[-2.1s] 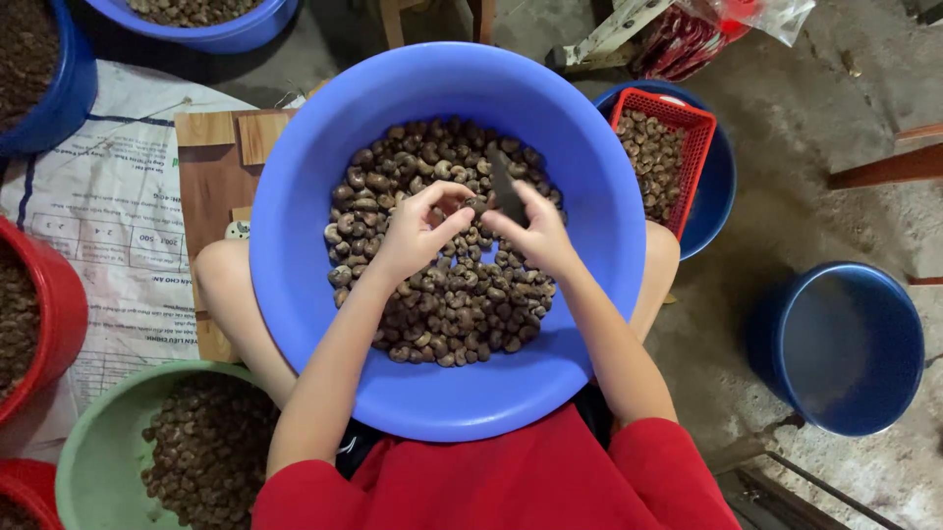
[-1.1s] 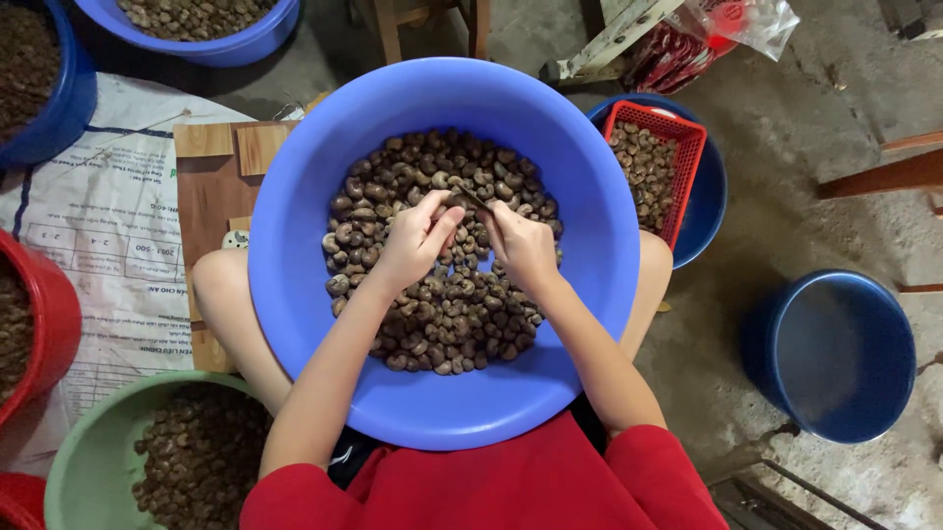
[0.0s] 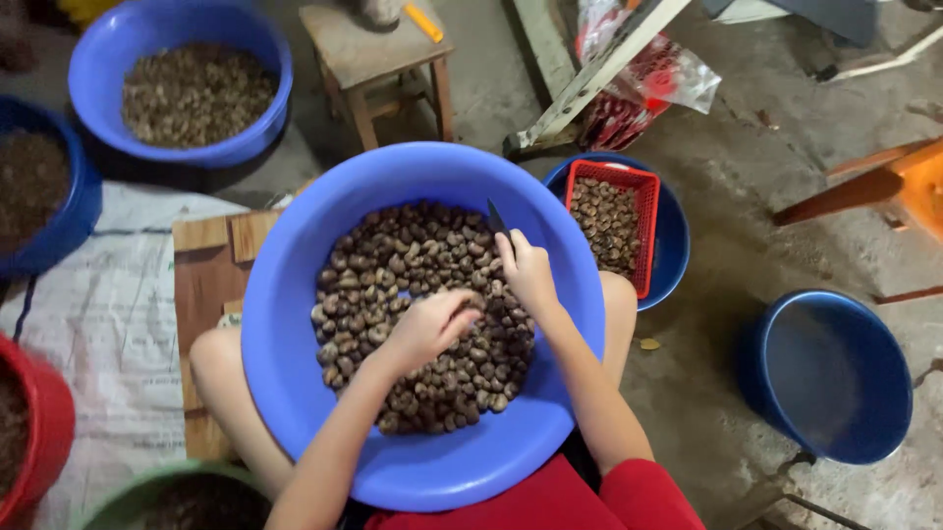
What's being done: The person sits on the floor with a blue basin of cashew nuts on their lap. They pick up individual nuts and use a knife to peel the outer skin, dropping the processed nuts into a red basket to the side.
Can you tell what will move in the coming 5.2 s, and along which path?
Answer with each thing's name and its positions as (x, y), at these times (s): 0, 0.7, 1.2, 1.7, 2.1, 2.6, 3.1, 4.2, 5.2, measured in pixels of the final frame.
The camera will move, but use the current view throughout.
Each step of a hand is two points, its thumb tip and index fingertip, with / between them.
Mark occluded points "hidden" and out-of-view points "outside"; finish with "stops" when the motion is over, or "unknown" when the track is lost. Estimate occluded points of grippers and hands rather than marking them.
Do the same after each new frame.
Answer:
small dark-bladed knife: (498, 225) (466, 249) (449, 266) (460, 254) (468, 253) (469, 257) (442, 269) (465, 260) (464, 251)
cashew nut: (474, 300) (442, 273) (427, 259) (427, 265) (448, 285) (447, 281) (423, 267) (454, 293) (448, 291)
left hand: (471, 315)/(471, 297) (447, 289)/(444, 262) (422, 273)/(420, 254) (425, 277)/(422, 258) (450, 301)/(440, 291) (441, 295)/(447, 304) (422, 279)/(429, 276) (448, 307)/(457, 300) (451, 310)/(448, 285)
right hand: (493, 237)/(499, 245) (455, 272)/(457, 270) (463, 273)/(460, 265) (463, 267)/(468, 267) (457, 277)/(455, 275) (459, 279)/(454, 267) (455, 283)/(452, 275) (457, 285)/(457, 280) (459, 271)/(459, 271)

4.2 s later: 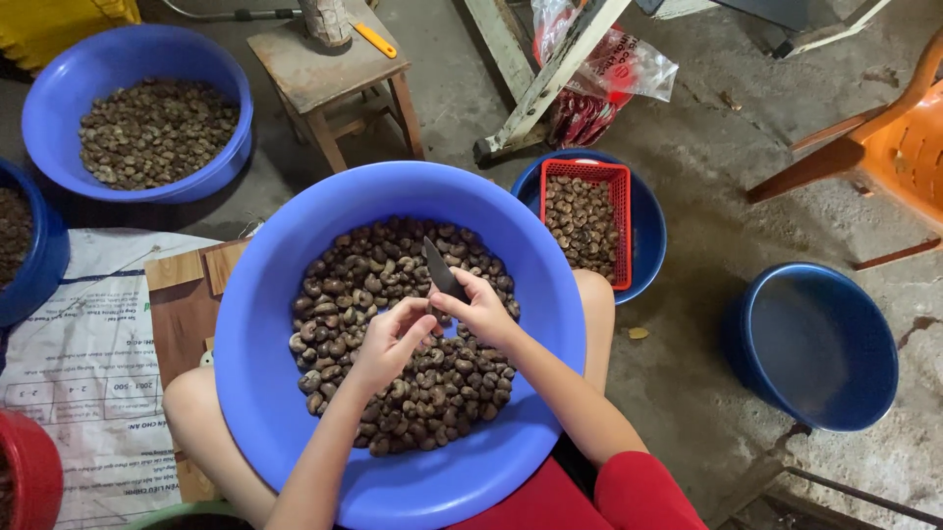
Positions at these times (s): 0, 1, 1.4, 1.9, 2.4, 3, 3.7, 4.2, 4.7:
small dark-bladed knife: (441, 272) (439, 264) (440, 265) (423, 283) (440, 275) (587, 209) (454, 253) (442, 254) (431, 279)
cashew nut: (433, 306) (427, 305) (425, 289) (410, 293) (405, 292) hidden hidden hidden hidden
left hand: (428, 320)/(437, 312) (430, 324)/(424, 299) (424, 306)/(421, 283) (415, 304)/(419, 294) (403, 302)/(403, 310) (356, 292)/(319, 276) (373, 288)/(390, 294) (384, 283)/(396, 277) (386, 289)/(381, 272)
right hand: (435, 298)/(436, 293) (436, 284)/(437, 284) (434, 297)/(430, 285) (434, 291)/(428, 285) (438, 286)/(441, 289) (558, 205)/(580, 197) (453, 266)/(462, 251) (440, 272)/(448, 264) (435, 285)/(449, 290)

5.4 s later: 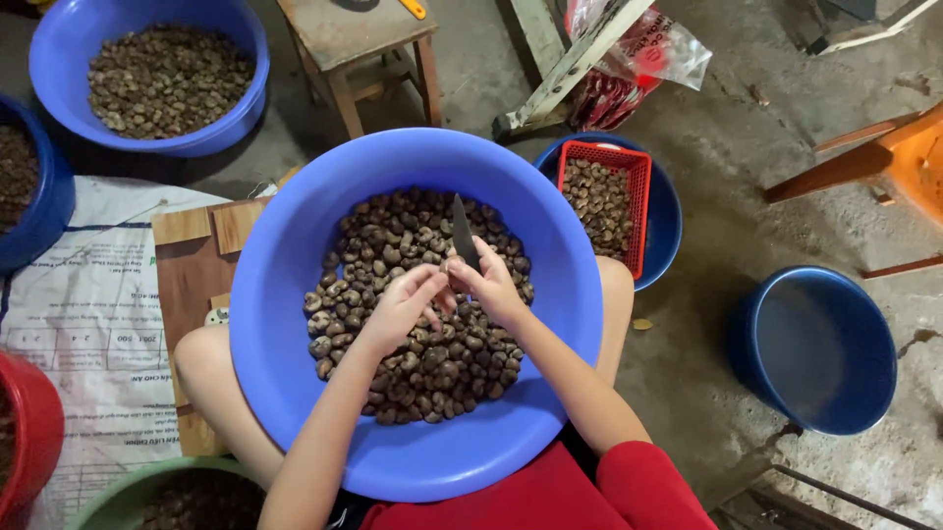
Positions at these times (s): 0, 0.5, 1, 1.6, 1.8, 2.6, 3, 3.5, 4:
small dark-bladed knife: (464, 236) (444, 261) (455, 266) (452, 253) (456, 244) (433, 268) (433, 271) (436, 259) (482, 229)
cashew nut: (446, 268) (425, 262) (417, 259) (428, 265) (432, 276) (424, 272) (426, 279) (422, 275) (466, 264)
left hand: (438, 277)/(445, 280) (415, 268)/(430, 274) (413, 272)/(419, 264) (427, 283)/(417, 263) (429, 288)/(418, 267) (418, 277)/(419, 272) (415, 282)/(423, 285) (413, 282)/(423, 287) (454, 291)/(443, 286)
right hand: (454, 267)/(453, 253) (456, 265)/(460, 263) (457, 272)/(459, 266) (458, 266)/(463, 263) (446, 273)/(448, 260) (448, 271)/(450, 270) (445, 278)/(448, 279) (445, 272)/(449, 273) (464, 262)/(470, 250)

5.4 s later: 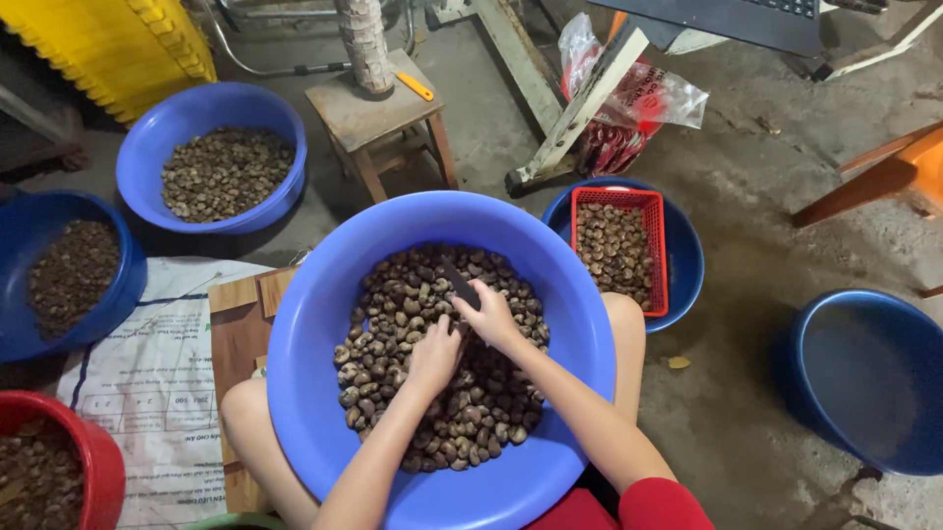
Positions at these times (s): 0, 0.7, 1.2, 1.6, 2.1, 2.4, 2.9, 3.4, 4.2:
small dark-bladed knife: (461, 286) (457, 284) (458, 296) (465, 305) (460, 295) (463, 302) (464, 301) (464, 298) (461, 312)
cashew nut: hidden (445, 306) (432, 298) (423, 296) (428, 310) (445, 324) (415, 300) (426, 303) (428, 301)
left hand: (459, 348)/(456, 334) (455, 320)/(447, 308) (429, 306)/(435, 316) (426, 309)/(430, 311) (436, 322)/(428, 314) (452, 336)/(443, 314) (424, 309)/(413, 293) (430, 313)/(421, 295) (433, 313)/(428, 303)
right hand: (454, 302)/(461, 293) (453, 302)/(455, 311) (461, 304)/(462, 300) (470, 303)/(473, 300) (466, 308)/(474, 308) (451, 326)/(450, 316) (464, 313)/(472, 312) (467, 310)/(478, 309) (463, 304)/(475, 308)

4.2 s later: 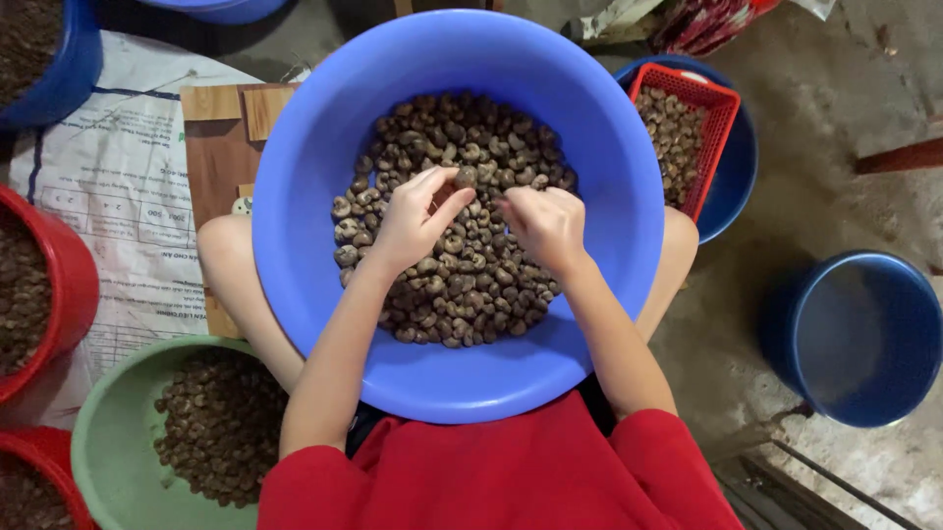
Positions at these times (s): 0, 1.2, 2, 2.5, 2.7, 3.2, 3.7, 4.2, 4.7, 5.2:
small dark-bladed knife: (498, 199) (519, 170) (500, 187) (506, 184) (508, 191) (512, 182) (477, 187) (509, 180) (478, 200) (507, 190)
cashew nut: (464, 178) (469, 184) (458, 181) (475, 195) (482, 218) (484, 202) (461, 188) (480, 211) (458, 193) (475, 198)
left hand: (468, 195)/(462, 181) (473, 206)/(470, 201) (455, 197)/(469, 199) (471, 213)/(477, 205) (490, 237)/(486, 209) (484, 219)/(482, 190) (457, 199)/(454, 173) (476, 224)/(477, 201) (460, 205)/(467, 208) (473, 216)/(468, 199)
right hand: (503, 190)/(516, 199) (525, 183)/(529, 173) (502, 201)/(506, 197) (507, 198)/(514, 195) (492, 215)/(500, 205) (496, 211)/(499, 192) (493, 205)/(500, 207) (493, 199)/(498, 194) (495, 202)/(498, 199) (487, 211)/(495, 196)

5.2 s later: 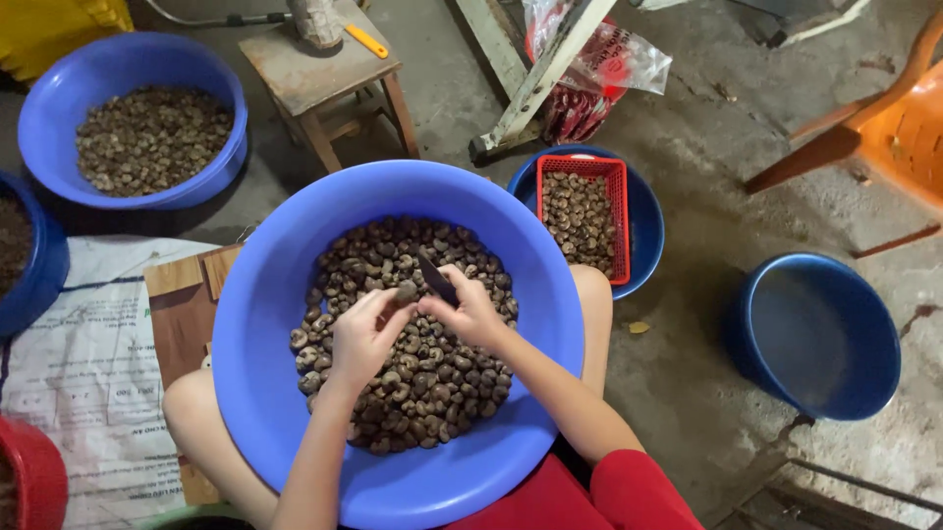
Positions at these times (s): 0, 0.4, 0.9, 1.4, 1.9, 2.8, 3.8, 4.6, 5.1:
small dark-bladed knife: (436, 280) (573, 218) (511, 232) (429, 275) (431, 279) (429, 274) (411, 282) (420, 275) (410, 279)
cashew nut: hidden hidden hidden (411, 289) (417, 285) (405, 299) (393, 287) (402, 302) (392, 290)
left hand: (408, 309)/(402, 296) (405, 332)/(380, 302) (407, 333)/(400, 335) (403, 294)/(413, 274) (415, 294)/(424, 282) (408, 309)/(403, 292) (395, 298)/(388, 277) (412, 312)/(404, 292) (393, 300)/(397, 293)
right hand: (423, 302)/(427, 288) (535, 222)/(553, 213) (490, 240)/(500, 234) (417, 299)/(422, 282) (420, 301)/(425, 279) (433, 285)/(439, 284) (426, 292)/(428, 286) (415, 297)/(414, 287) (422, 289)/(429, 291)

